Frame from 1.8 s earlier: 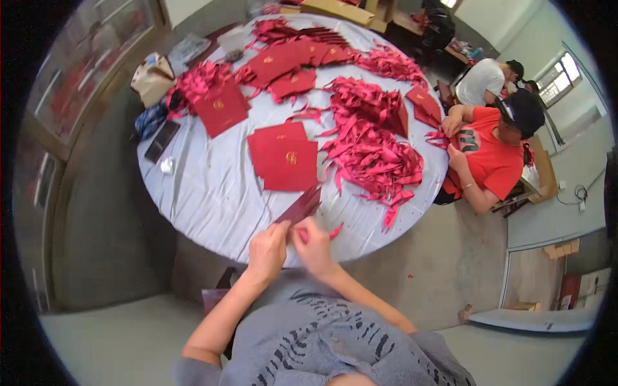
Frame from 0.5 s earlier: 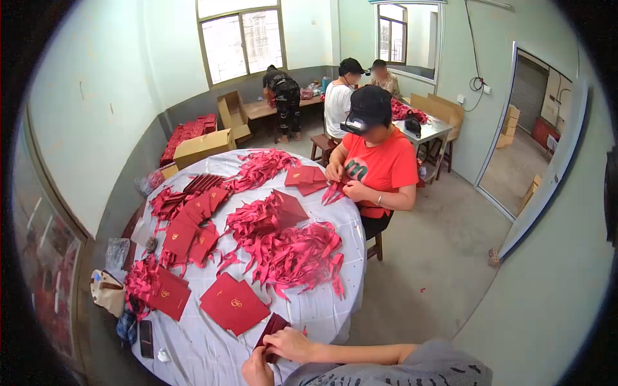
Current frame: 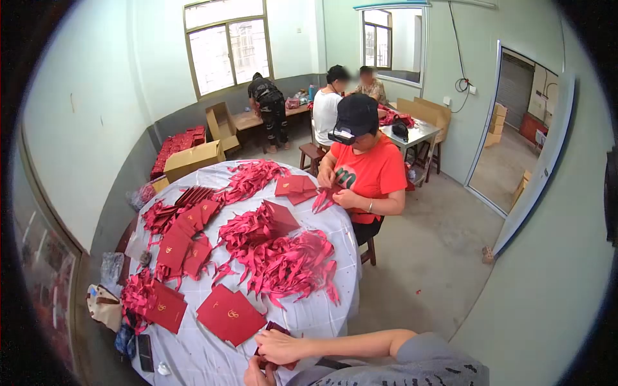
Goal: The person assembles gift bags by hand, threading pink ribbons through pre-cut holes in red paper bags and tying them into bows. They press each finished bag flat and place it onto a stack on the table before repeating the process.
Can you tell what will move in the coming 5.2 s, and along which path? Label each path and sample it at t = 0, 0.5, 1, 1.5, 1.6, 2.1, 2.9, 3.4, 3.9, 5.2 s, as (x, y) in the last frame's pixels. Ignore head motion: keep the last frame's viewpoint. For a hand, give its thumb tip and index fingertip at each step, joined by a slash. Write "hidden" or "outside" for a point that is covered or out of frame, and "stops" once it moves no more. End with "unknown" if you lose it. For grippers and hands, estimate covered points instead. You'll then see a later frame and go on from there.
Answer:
red paper gift bag: (277, 345) (276, 347) (278, 345) (262, 351) (263, 350) (267, 362) (269, 362) (270, 363) (270, 363) (273, 358)
pink satin ribbon: hidden (291, 363) (267, 359) (240, 354) (244, 354) (258, 351) (272, 348) (265, 335) (265, 353) (276, 354)
left hand: (269, 367)/(262, 359) (264, 366)/(252, 352) (268, 363)/(263, 353) (245, 358)/(244, 355) (246, 357)/(245, 355) (243, 359)/(242, 363) (250, 353)/(245, 346) (253, 349)/(251, 348) (258, 351)/(262, 348) (268, 345)/(271, 342)
right hand: (265, 358)/(269, 355) (261, 354)/(260, 351) (234, 346)/(237, 343) (246, 349)/(249, 345) (253, 355)/(256, 350) (274, 344)/(273, 342) (275, 325)/(284, 332) (275, 313)/(273, 315) (271, 331)/(271, 336) (276, 343)/(282, 344)

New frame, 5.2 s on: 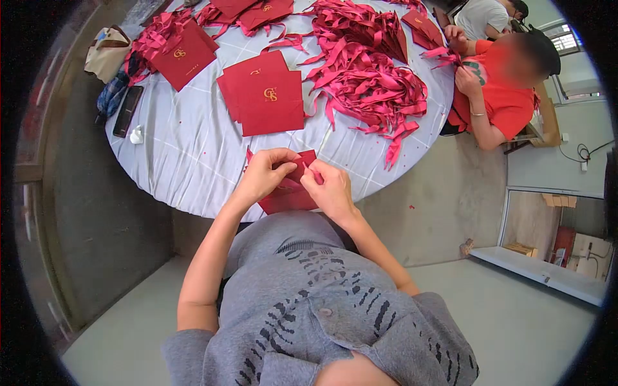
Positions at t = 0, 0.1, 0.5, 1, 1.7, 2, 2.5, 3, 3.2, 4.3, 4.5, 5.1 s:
red paper gift bag: (288, 185) (288, 185) (291, 184) (289, 184) (292, 185) (291, 186) (296, 178) (304, 174) (305, 173) (297, 176) (298, 173) (305, 179)

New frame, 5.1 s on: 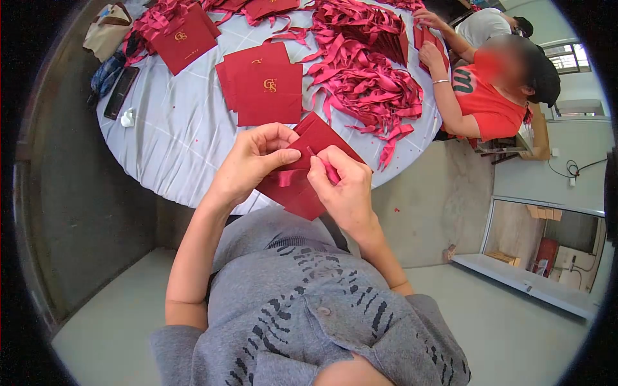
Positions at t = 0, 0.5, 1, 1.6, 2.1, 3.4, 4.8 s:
red paper gift bag: (305, 170) (304, 170) (300, 158) (309, 167) (313, 163) (277, 181) (283, 183)
pink satin ribbon: (292, 177) (296, 175) (322, 159) (299, 177) (301, 175) (295, 180) (301, 155)
left hand: (298, 154)/(299, 146) (297, 154)/(302, 142) (296, 150)/(303, 138) (303, 154)/(307, 145) (302, 154)/(306, 144) (286, 173)/(288, 162) (289, 177)/(290, 167)
right hand: (312, 163)/(321, 166) (313, 159)/(318, 167) (313, 157)/(321, 159) (322, 161)/(333, 167) (320, 160)/(329, 167) (301, 166)/(304, 162) (309, 148)/(294, 148)

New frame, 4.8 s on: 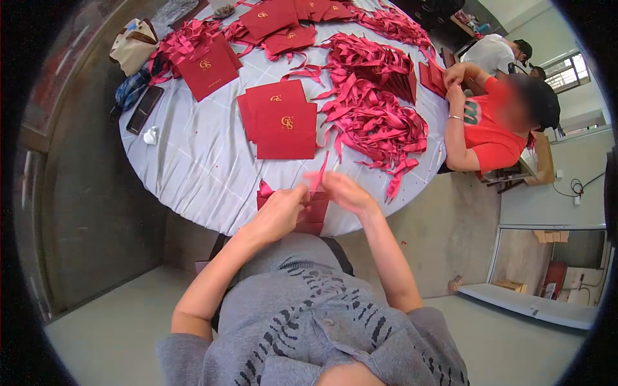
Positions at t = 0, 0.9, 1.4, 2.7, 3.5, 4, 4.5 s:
pink satin ribbon: (314, 187) (307, 190) (302, 193) (308, 189) (295, 197) (295, 186) (286, 199)
left hand: (303, 206)/(304, 198) (293, 204)/(299, 188) (282, 205)/(285, 197) (286, 201)/(291, 192) (275, 209)/(270, 207) (272, 190)/(271, 187) (261, 194)/(261, 191)
right hand: (321, 181)/(308, 180) (308, 188)/(304, 188) stops

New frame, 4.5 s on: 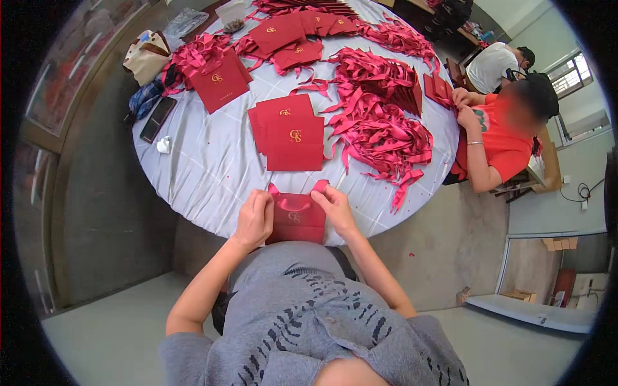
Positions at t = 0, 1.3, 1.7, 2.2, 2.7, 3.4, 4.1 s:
pink satin ribbon: (294, 208) (307, 203) (305, 208) (300, 219) (301, 216) (306, 221) (318, 196)
left hand: (270, 203)/(270, 200) (297, 199)/(295, 194) (297, 201)/(297, 197) (292, 203)/(301, 198) (291, 198)/(303, 196) (300, 214)/(303, 205) (310, 213)/(307, 208)
right hand: (313, 194)/(311, 195) (313, 207)/(311, 207) (318, 205)/(315, 202) (307, 209)/(304, 219) (306, 214)/(304, 219) (330, 188)/(331, 191) (324, 178)/(323, 183)

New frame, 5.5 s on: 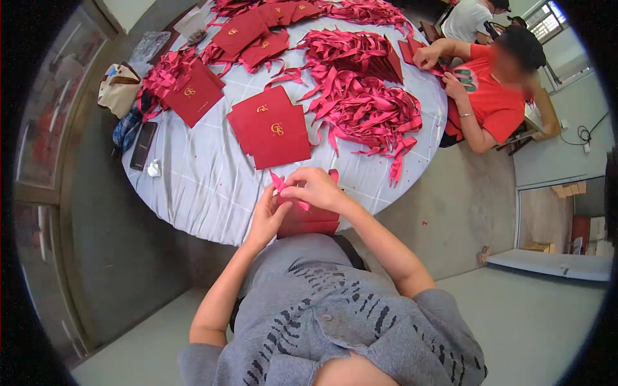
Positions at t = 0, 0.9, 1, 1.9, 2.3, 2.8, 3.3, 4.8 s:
red paper gift bag: (307, 214) (310, 215) (311, 214) (307, 214) (297, 196) (309, 185) (309, 196) (306, 197)
pink satin ribbon: (294, 196) (292, 182) (289, 179) (310, 192) (277, 159) (286, 154) (278, 167) (291, 156)
left hand: (289, 205)/(284, 180) (300, 206)/(297, 204) (301, 204)/(297, 203) (294, 204)/(290, 205) (266, 183)/(273, 178) (286, 196)/(288, 191) (282, 195)/(275, 183) (272, 191)/(274, 189)
right hand: (286, 191)/(291, 186) (290, 173)/(294, 171) (287, 172)/(289, 173) (320, 173)/(314, 184) (319, 187)/(307, 177) (287, 204)/(293, 181) (496, 296)/(500, 287) unknown

